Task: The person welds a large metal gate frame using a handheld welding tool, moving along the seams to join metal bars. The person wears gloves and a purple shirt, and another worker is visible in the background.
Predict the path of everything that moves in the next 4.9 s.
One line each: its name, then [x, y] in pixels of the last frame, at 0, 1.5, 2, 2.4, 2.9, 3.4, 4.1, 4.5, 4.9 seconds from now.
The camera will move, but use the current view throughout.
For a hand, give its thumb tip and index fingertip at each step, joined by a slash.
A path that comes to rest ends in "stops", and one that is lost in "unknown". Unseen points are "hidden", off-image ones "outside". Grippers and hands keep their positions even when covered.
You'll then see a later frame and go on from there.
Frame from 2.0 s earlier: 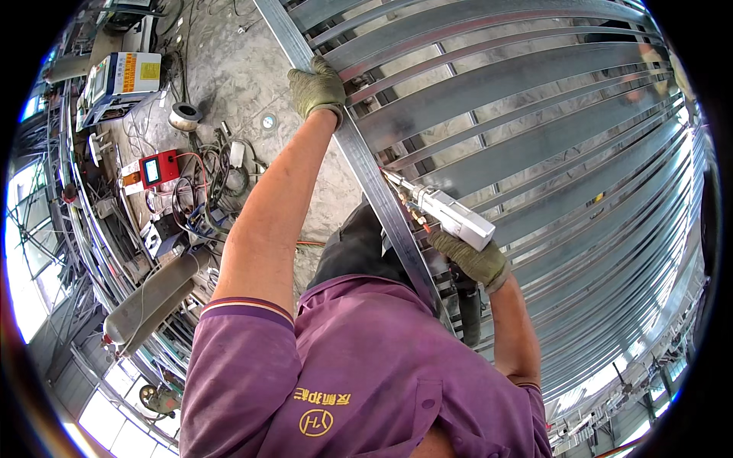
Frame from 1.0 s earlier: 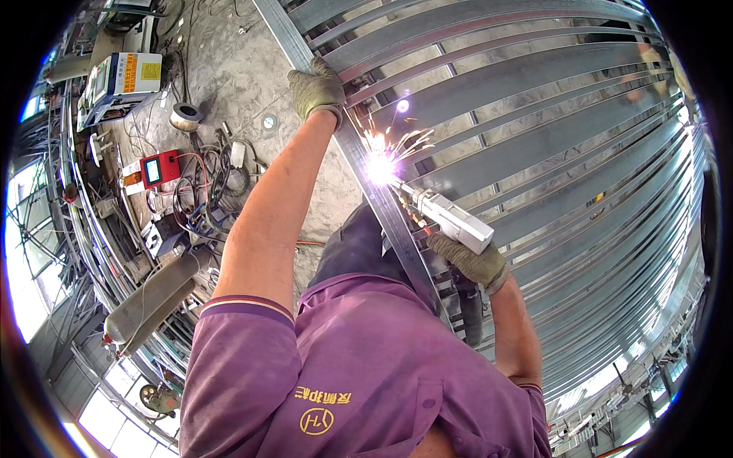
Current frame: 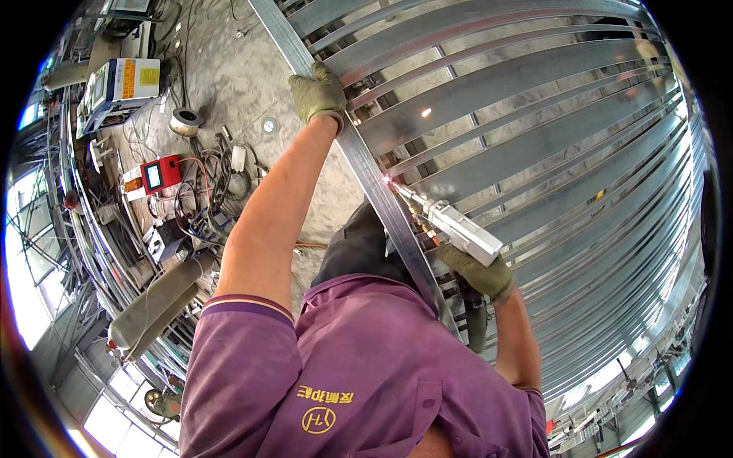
silver handheld welding gun: [463, 231] [483, 187] [448, 168] [441, 168] [439, 172] [440, 174] stops
left hand: [321, 64]/[305, 80] [292, 16]/[272, 36] stops
right hand: [439, 255]/[440, 236] [454, 220]/[450, 208] [426, 193]/[428, 178] [419, 195]/[421, 177] [417, 201]/[420, 179] [420, 203]/[422, 177] [419, 201]/[421, 173] [421, 205]/[423, 180] [422, 207]/[424, 180]

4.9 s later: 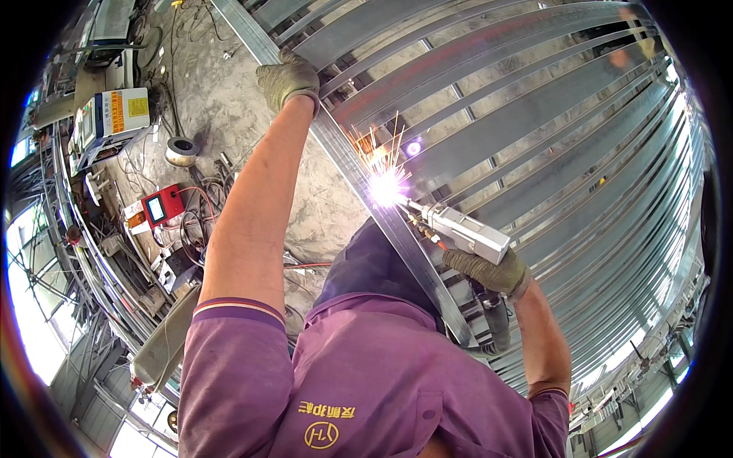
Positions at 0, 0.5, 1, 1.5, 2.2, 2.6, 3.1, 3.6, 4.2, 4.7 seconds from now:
silver handheld welding gun: [466, 230] [467, 232] [468, 235] [469, 238] [470, 242] [472, 245] [487, 241] [454, 191] [448, 192] [448, 194]
right hand: [448, 262]/[447, 230] [450, 264]/[447, 233] [449, 267]/[449, 234] [450, 268]/[449, 240] [453, 271]/[452, 246] [452, 274]/[453, 245] [467, 273]/[465, 242] [430, 222]/[431, 201] stops

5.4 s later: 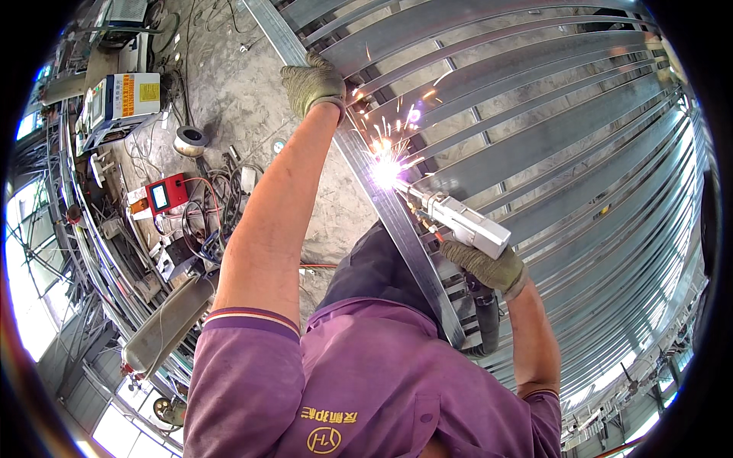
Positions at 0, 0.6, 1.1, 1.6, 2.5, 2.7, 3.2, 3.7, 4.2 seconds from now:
silver handheld welding gun: [468, 223] [467, 229] [461, 167] [439, 173] [437, 178] [438, 176] [440, 178] stops
left hand: [313, 53]/[296, 73] [313, 53]/[295, 73] [313, 59]/[297, 76] [279, 24]/[268, 41] stops
right hand: [445, 251]/[444, 227] [444, 255]/[444, 231] [434, 198]/[436, 183] [413, 202]/[417, 181] [413, 208]/[419, 181] stops

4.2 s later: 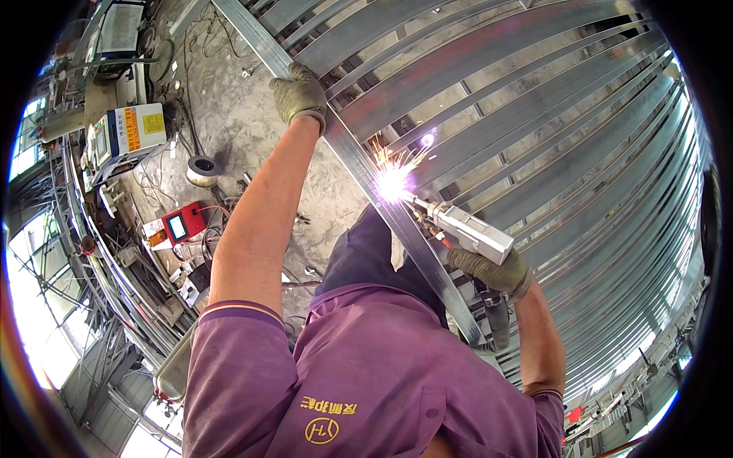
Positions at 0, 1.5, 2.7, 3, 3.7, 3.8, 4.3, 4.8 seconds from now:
silver handheld welding gun: [472, 231] [473, 235] [473, 238] [475, 239] [476, 241] [476, 241] [478, 243] [478, 247]
right hand: [452, 261]/[453, 230] [454, 264]/[456, 237] [455, 268]/[457, 241] [457, 269]/[457, 241] [457, 271]/[458, 243] [458, 271]/[457, 243] [459, 273]/[460, 244] [458, 275]/[460, 248]

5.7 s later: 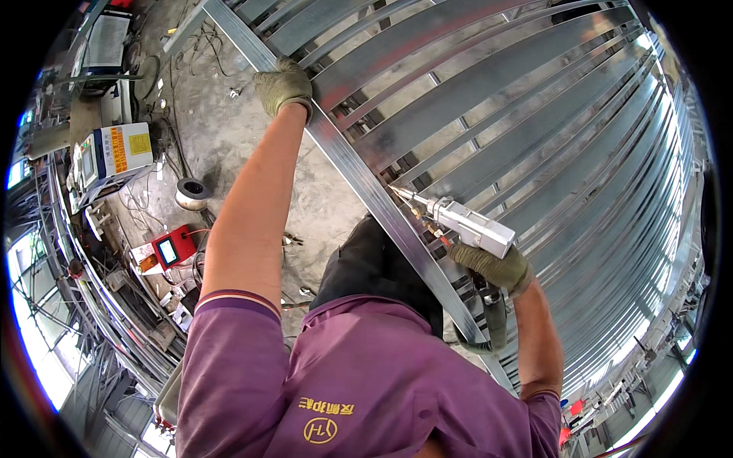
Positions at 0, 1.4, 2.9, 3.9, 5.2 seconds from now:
silver handheld welding gun: [472, 226] [468, 230] [469, 236] [478, 189] [441, 179]
right hand: [452, 257]/[452, 233] [452, 260]/[450, 235] [454, 265]/[454, 243] [460, 221]/[455, 210] [422, 213]/[421, 187]

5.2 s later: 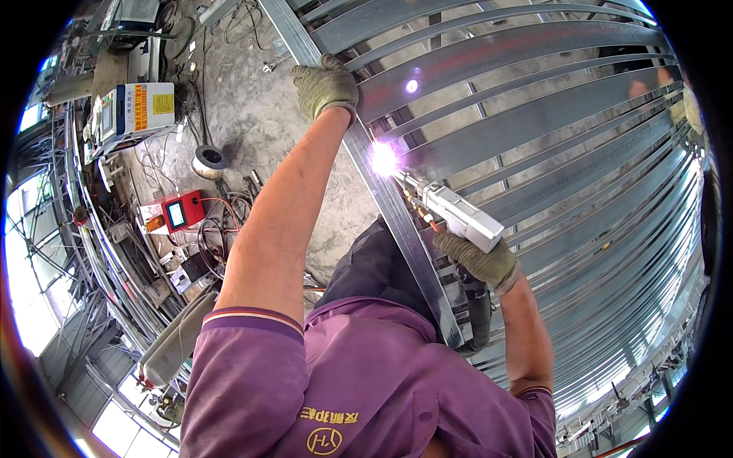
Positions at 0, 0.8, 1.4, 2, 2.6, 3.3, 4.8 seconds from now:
silver handheld welding gun: [462, 215] [464, 219] [464, 222] [465, 224] [466, 227] [467, 230] [468, 238]
right hand: [437, 246]/[440, 218] [438, 249]/[441, 219] [439, 251]/[442, 221] [441, 254]/[443, 221] [442, 253]/[446, 226] [444, 255]/[446, 232] [444, 266]/[448, 235]

